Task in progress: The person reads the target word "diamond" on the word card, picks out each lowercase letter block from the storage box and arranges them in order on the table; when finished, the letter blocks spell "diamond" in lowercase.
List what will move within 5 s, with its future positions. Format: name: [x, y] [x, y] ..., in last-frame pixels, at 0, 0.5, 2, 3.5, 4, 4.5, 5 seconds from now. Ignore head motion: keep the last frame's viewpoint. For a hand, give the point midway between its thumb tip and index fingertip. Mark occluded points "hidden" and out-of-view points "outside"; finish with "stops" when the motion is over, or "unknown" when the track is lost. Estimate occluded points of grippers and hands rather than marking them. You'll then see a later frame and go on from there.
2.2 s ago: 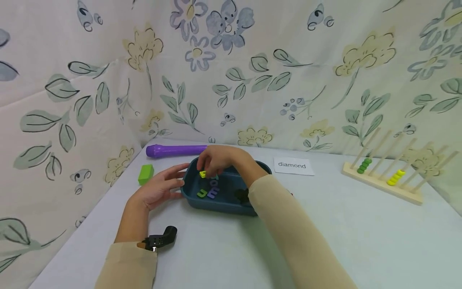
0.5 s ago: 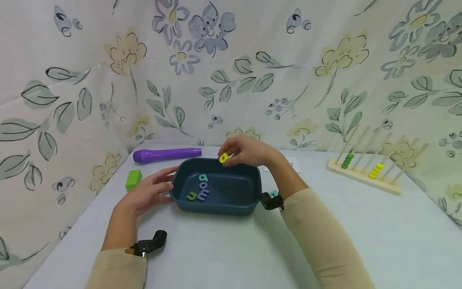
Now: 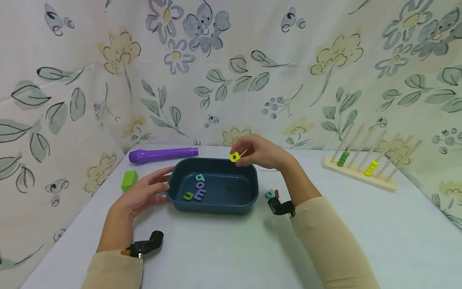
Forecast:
yellow letter a block: [235, 157] [248, 160] [285, 180] [284, 193] stops
right hand: [234, 159] [247, 163] [285, 184] [284, 197] [284, 197] [284, 187] [275, 173]

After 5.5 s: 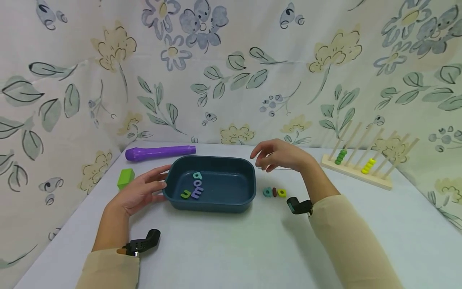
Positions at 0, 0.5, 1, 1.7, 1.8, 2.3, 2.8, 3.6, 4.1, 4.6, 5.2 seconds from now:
purple letter m block: [197, 193] [197, 193] [197, 193] [197, 193] [197, 193] [197, 193] [197, 193] [199, 192] [197, 188] [197, 189] [199, 179]
right hand: [254, 161] [232, 159] [219, 163] [206, 167] [204, 169] [200, 185] [198, 191] [201, 192] [199, 188] [199, 189] [201, 179]

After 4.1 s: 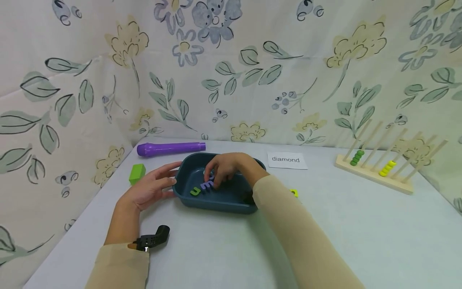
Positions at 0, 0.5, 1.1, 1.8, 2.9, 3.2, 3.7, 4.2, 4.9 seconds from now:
purple letter m block: [206, 186] [207, 187] [209, 176] [218, 163] [259, 152] [272, 154] [291, 165] [308, 175] [309, 188]
right hand: [209, 186] [209, 187] [211, 177] [221, 164] [261, 152] [275, 156] [295, 167] [312, 179] [312, 191]

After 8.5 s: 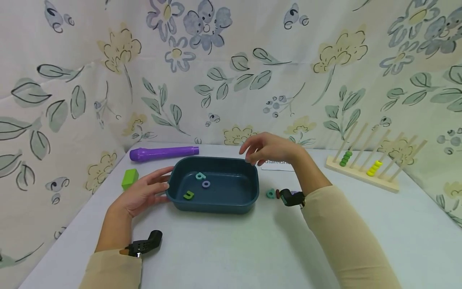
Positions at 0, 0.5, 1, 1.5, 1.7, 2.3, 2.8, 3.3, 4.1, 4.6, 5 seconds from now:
blue-violet letter o block: [206, 184] [206, 184] [206, 184] [206, 184] [206, 184] [208, 185] [209, 185] [207, 181] [215, 167] [232, 161] [241, 161]
right hand: [243, 158] [223, 161] [212, 167] [208, 177] [206, 181] [207, 187] [208, 188] [206, 185] [214, 169] [231, 164] [240, 163]

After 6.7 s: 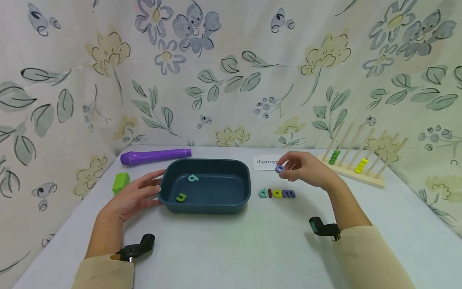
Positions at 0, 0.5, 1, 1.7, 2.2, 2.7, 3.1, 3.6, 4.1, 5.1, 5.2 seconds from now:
blue-violet letter o block: [279, 169] [294, 177] [302, 183] [301, 192] stops
right hand: [279, 172] [293, 180] [300, 186] [300, 196] [300, 197] [300, 196] [300, 196] [300, 191] [292, 178] [253, 156] [247, 156]

